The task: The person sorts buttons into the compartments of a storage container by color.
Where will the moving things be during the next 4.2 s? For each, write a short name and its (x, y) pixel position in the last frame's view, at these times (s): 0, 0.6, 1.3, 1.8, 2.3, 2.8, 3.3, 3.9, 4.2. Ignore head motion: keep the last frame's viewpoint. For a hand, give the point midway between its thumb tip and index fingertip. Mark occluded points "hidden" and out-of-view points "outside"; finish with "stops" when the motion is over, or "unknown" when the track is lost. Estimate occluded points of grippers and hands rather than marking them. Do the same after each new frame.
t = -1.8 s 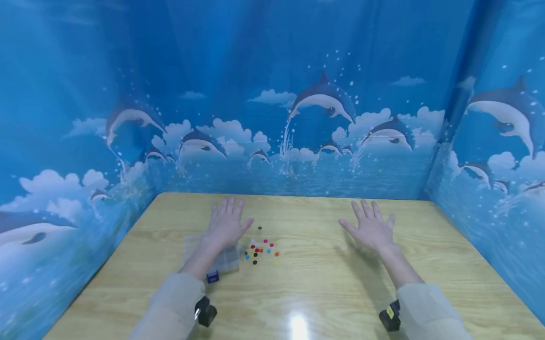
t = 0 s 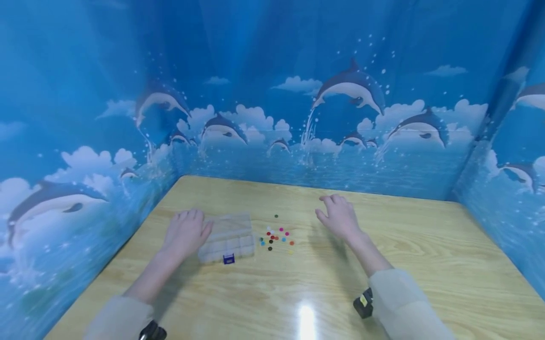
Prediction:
left hand: (205, 223) (200, 236) (202, 244) (204, 250) stops
right hand: (318, 204) (299, 207) (285, 206) (280, 211) (279, 211) (277, 214) (275, 218) stops

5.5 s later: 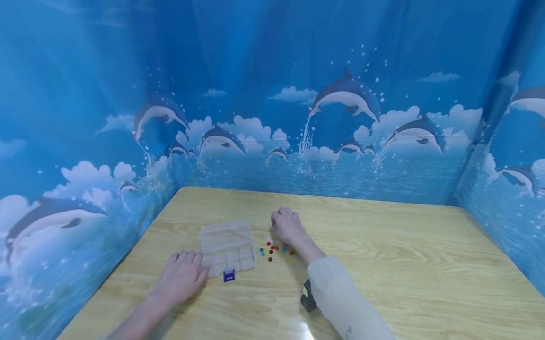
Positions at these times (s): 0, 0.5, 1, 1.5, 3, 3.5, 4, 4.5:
dark green button: hidden hidden (270, 225) (267, 223) (242, 226) (231, 233) (220, 239) (211, 245)
right hand: (273, 226) (274, 225) (270, 224) (267, 224) (243, 226) (233, 234) (220, 240) (211, 246)

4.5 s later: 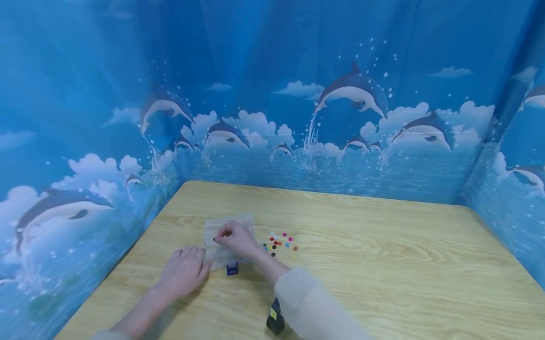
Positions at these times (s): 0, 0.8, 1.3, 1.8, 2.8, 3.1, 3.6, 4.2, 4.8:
dark green button: (215, 240) (211, 244) (211, 252) stops
right hand: (215, 240) (212, 246) (211, 246) (221, 235) (259, 220) (269, 217) (282, 219) (285, 225) (284, 230)

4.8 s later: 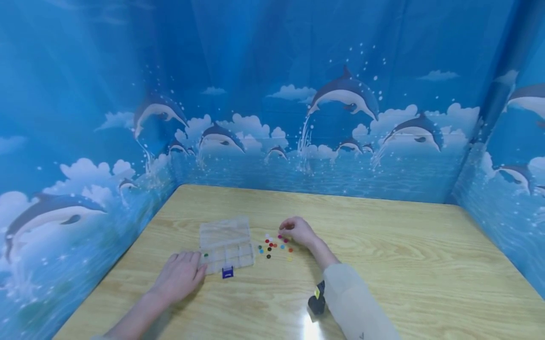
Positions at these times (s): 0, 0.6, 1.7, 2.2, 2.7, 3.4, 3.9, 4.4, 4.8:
pink button: (279, 236) (279, 236) (280, 237) (279, 229) (273, 221) (259, 223) (242, 227) (227, 236) (221, 240)
right hand: (279, 231) (277, 232) (279, 239) (279, 230) (273, 222) (258, 223) (241, 227) (226, 236) (220, 240)

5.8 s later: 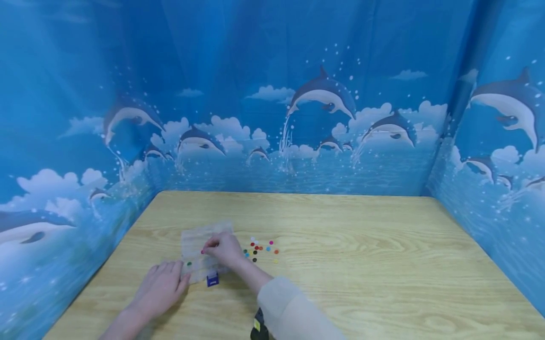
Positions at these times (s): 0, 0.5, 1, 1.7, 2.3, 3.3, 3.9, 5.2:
pink button: (203, 252) (208, 264) stops
right hand: (202, 252) (207, 243) (217, 233) (240, 225) (260, 225) (270, 238) (269, 243) (271, 238)

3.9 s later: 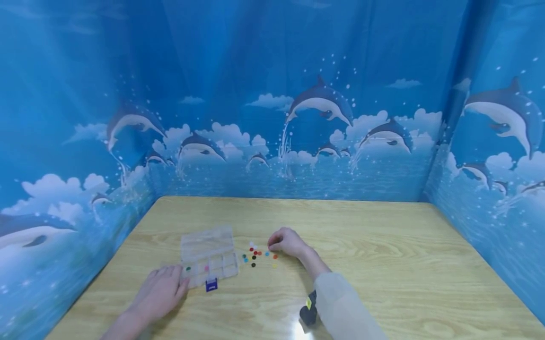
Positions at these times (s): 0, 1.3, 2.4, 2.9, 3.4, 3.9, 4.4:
pink button: (270, 248) (271, 241) (268, 229) (259, 225) (246, 228) (236, 230) (225, 237)
right hand: (268, 247) (270, 243) (268, 229) (258, 225) (246, 228) (236, 230) (224, 236)

